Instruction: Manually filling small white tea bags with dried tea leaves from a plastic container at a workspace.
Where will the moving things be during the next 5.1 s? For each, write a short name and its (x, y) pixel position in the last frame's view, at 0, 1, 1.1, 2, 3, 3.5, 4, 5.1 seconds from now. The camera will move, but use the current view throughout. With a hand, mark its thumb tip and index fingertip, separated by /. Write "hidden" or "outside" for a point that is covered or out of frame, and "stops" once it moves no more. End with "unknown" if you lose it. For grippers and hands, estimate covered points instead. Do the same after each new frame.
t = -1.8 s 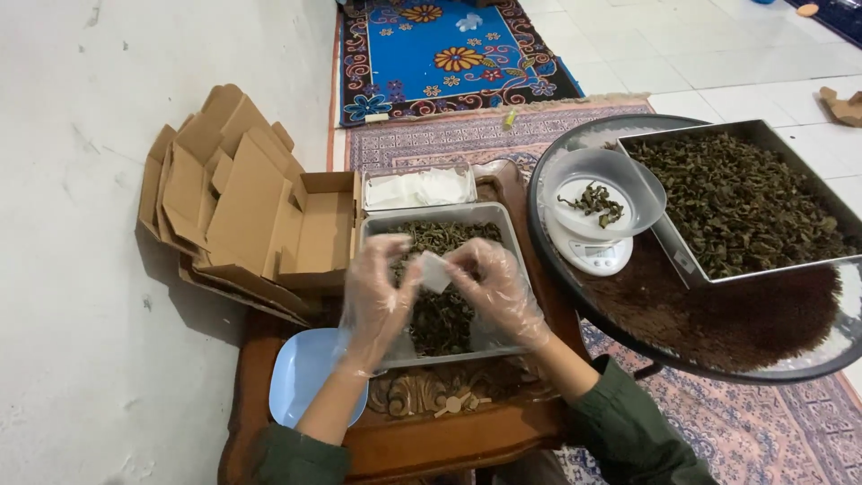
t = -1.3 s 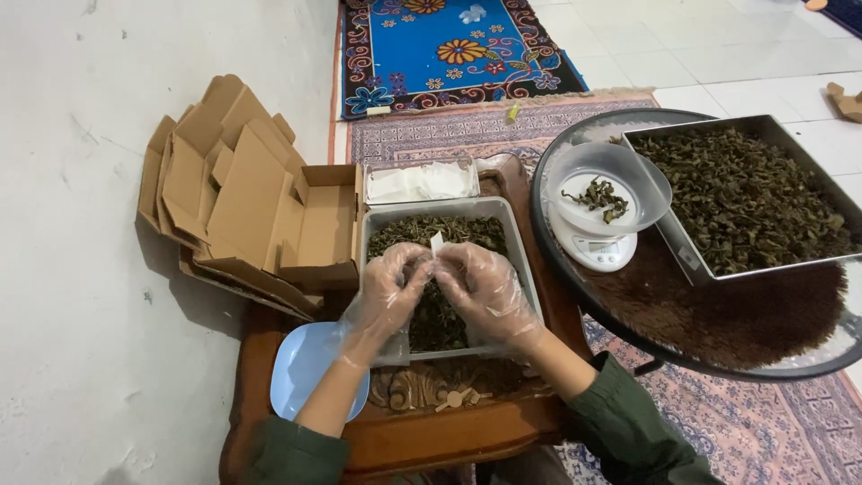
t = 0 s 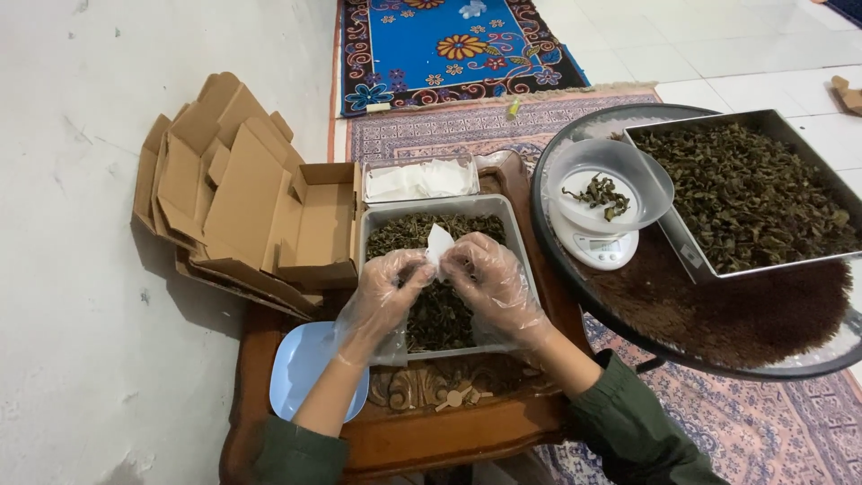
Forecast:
small white tea bag: (438, 248) (431, 250) (435, 251) (435, 261) (431, 279) (435, 277) (437, 282) (429, 268)
left hand: (434, 267)/(428, 267) (435, 275)/(430, 281) (440, 279)/(435, 283) (426, 281)/(429, 282) (427, 270)/(428, 271) (431, 270)/(430, 273) (432, 270)/(431, 270) (429, 278)/(443, 262)
right hand: (442, 264)/(448, 266) (438, 274)/(438, 265) (441, 268)/(441, 265) (447, 271)/(436, 277) (426, 306)/(446, 299) (429, 299)/(444, 285) (445, 303)/(442, 292) (436, 281)/(435, 275)

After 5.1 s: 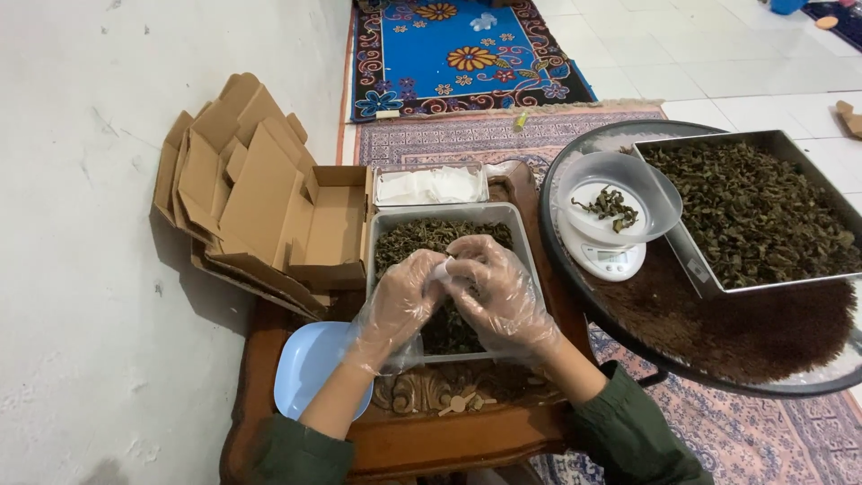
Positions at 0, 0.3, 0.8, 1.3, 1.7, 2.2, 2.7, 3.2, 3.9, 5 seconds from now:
left hand: (439, 282)/(454, 266) (448, 289)/(459, 269) (466, 295)/(452, 283) (462, 289)/(448, 282) (459, 288)/(448, 283) (454, 292)/(447, 283) (464, 307)/(449, 281) (463, 307)/(448, 283) (453, 282)/(443, 255) (451, 271)/(450, 269)
right hand: (447, 285)/(446, 279) (445, 288)/(446, 285) (538, 238)/(523, 243) (610, 165)/(616, 149) (607, 178)/(603, 180) (528, 246)/(508, 248) (460, 281)/(451, 273) (456, 285)/(442, 271) (460, 280)/(468, 273) (463, 280)/(460, 271)

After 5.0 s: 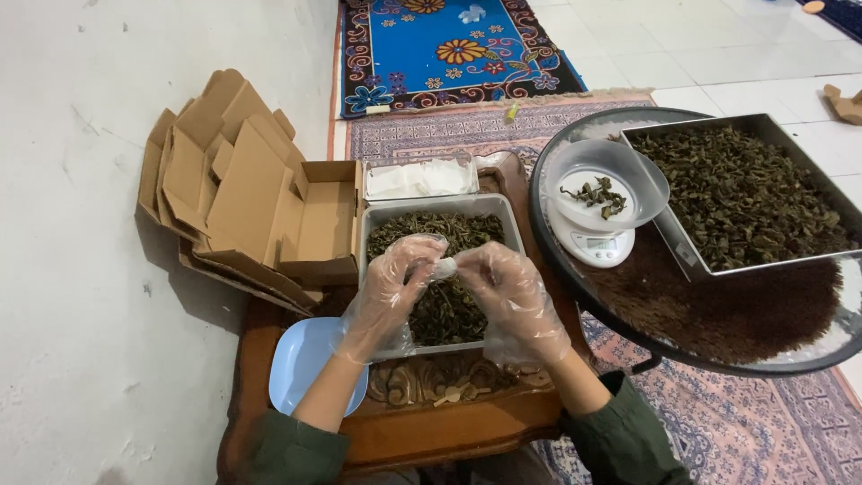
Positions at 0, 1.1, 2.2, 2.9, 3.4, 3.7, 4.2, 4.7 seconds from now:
small white tea bag: (443, 268) (441, 273) (431, 285) (435, 285) (436, 288) (429, 286) (429, 288) (424, 278)
left hand: (442, 264)/(440, 262) (446, 286)/(459, 245) (450, 272)/(438, 275) (454, 289)/(439, 289) (456, 285)/(432, 288) stops
right hand: (454, 272)/(451, 264) (453, 283)/(456, 282) (441, 302)/(436, 290) (455, 287)/(445, 280) (595, 178)/(589, 177) (593, 173)/(599, 183) (569, 158)/(574, 172) (438, 274)/(428, 262)

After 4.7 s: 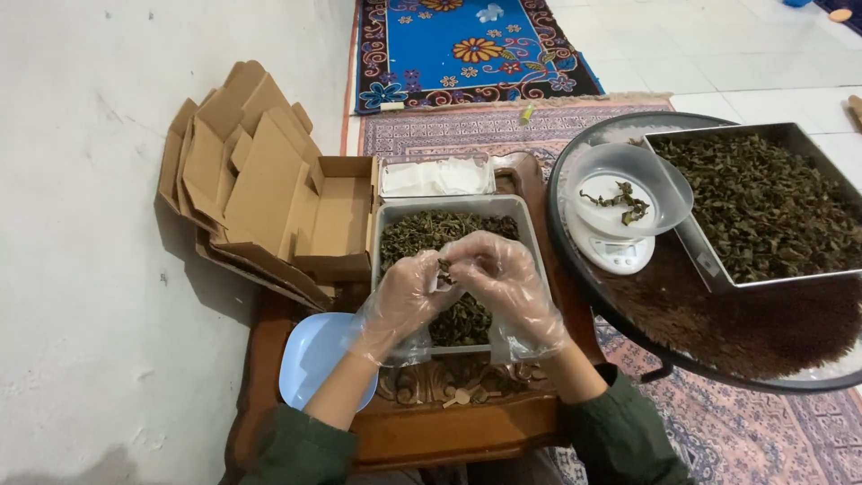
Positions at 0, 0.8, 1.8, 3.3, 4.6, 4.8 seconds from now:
left hand: (476, 283)/(446, 282) (462, 275)/(450, 279) (472, 292)/(464, 257) (448, 253)/(446, 261) (458, 274)/(453, 258) (464, 279)/(451, 260)
right hand: (456, 272)/(446, 260) (450, 272)/(441, 261) (465, 260)/(453, 259) (459, 277)/(449, 270) (592, 161)/(580, 168) (629, 171)/(626, 173)

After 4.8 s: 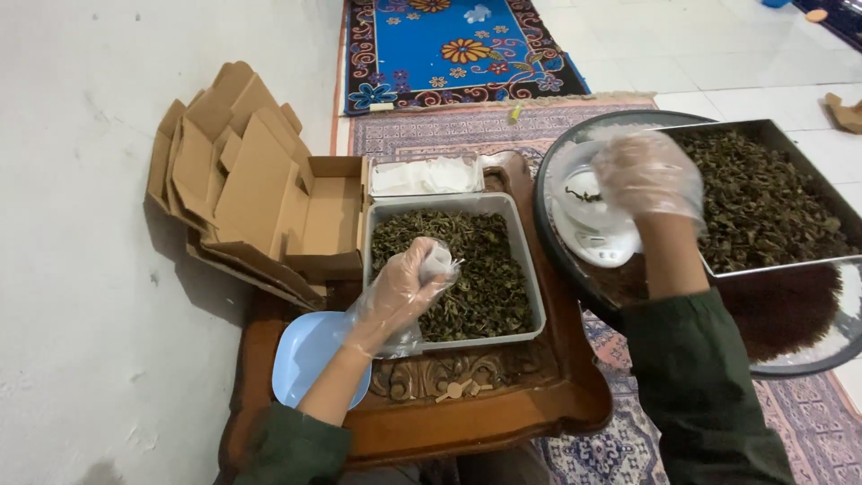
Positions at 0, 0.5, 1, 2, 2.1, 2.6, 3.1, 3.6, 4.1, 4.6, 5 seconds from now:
small white tea bag: (438, 263) (432, 266) (436, 268) (431, 267) (431, 264) (433, 269) (437, 269) (432, 267) (427, 263) (435, 280) (434, 279)
left hand: (457, 277)/(444, 259) (462, 278)/(440, 267) (466, 279)/(441, 265) (469, 280)/(441, 252) (461, 278)/(447, 243) (464, 268)/(441, 261) (461, 300)/(448, 275) (462, 280)/(436, 267) (447, 286)/(439, 256) (435, 257)/(437, 259) (437, 261)/(439, 263)
right hand: (616, 169)/(614, 171) (599, 141)/(603, 153) (433, 255)/(436, 258) (591, 149)/(596, 146) (608, 149)/(614, 159) (592, 159)/(592, 163) (441, 253)/(441, 256) (441, 253)/(438, 256) (435, 279)/(424, 264) (450, 257)/(444, 263) (451, 270)/(448, 277)

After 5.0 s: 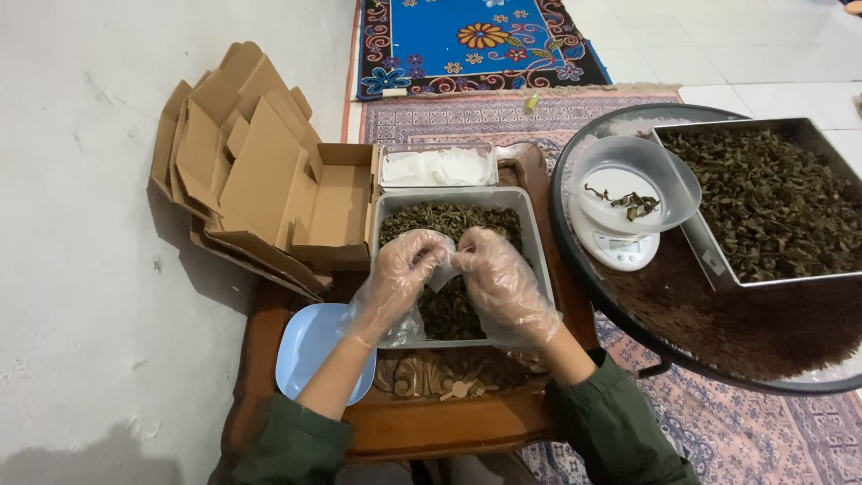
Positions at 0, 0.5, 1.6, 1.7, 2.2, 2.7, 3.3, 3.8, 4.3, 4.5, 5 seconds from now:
small white tea bag: (444, 269) (443, 266) (450, 265) (451, 266) (447, 263) (449, 264) (447, 263) (446, 264) (436, 256) stops
pinch of dried tea leaves: (597, 193) (597, 193) (489, 229) (480, 232) (458, 243) (457, 242) (456, 247) (453, 240) hidden hidden hidden
left hand: (449, 251)/(450, 253) (442, 245)/(446, 247) (449, 246)/(451, 246) (449, 245)/(451, 246) (446, 246)/(445, 245) (446, 242)/(448, 247) (442, 245)/(443, 245) (443, 244)/(444, 245) (438, 237)/(438, 237) (439, 240)/(439, 240) (442, 244)/(443, 245)
right hand: (463, 261)/(459, 269) (486, 251)/(471, 253) (538, 207)/(528, 192) (488, 236)/(483, 228) (464, 252)/(461, 249) (467, 248)/(462, 241) (464, 245)/(456, 241) (463, 248)/(457, 245) (455, 258)/(454, 250) (455, 259)/(450, 257) (452, 264)/(451, 258)

